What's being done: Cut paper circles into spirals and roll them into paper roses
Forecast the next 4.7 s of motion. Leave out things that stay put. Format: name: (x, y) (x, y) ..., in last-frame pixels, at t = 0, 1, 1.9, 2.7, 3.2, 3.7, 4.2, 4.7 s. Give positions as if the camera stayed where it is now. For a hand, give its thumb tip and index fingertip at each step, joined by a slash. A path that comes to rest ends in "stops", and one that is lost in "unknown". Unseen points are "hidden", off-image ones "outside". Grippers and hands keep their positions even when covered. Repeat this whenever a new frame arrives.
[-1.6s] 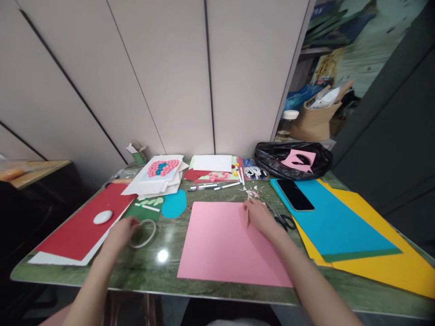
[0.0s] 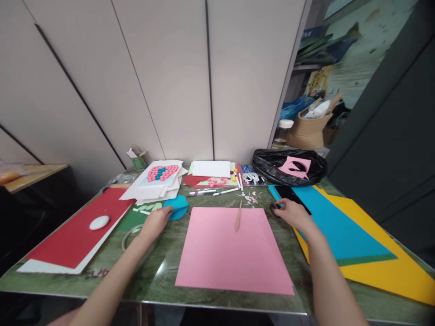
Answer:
blue paper circle: hidden (222, 205) (223, 193) stops
black-handled scissors: (277, 206) (247, 204) (248, 200) (237, 211) stops
right hand: (275, 210)/(276, 206) (245, 206)/(244, 202) (244, 204)/(246, 199) (233, 214)/(232, 210) stops

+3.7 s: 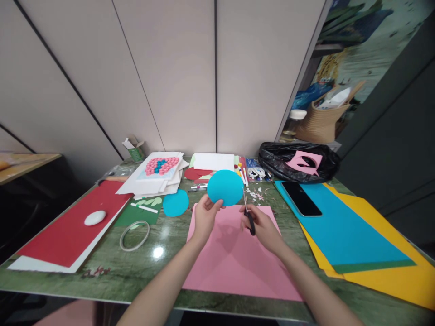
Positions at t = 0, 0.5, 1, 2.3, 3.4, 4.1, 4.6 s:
left hand: (223, 200)/(220, 198) (220, 199)/(218, 197) (223, 201)/(223, 200) (220, 199)/(219, 195) (222, 200)/(221, 196) (218, 198)/(216, 191) (217, 197)/(210, 184)

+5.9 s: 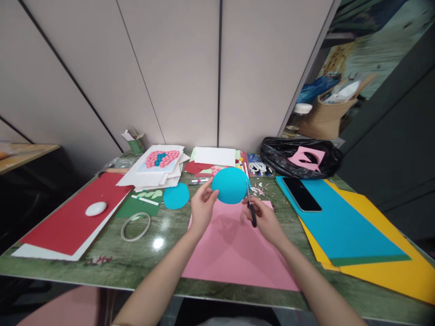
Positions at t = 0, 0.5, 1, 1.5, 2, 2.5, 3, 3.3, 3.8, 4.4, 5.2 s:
left hand: (219, 191)/(213, 178) (216, 188)/(210, 176) (212, 186)/(209, 177) (225, 196)/(220, 181) (227, 200)/(225, 184) (227, 199)/(224, 183) (224, 197)/(226, 189) (224, 198)/(224, 187) (227, 199)/(223, 185) (229, 202)/(225, 185) (227, 199)/(226, 190)

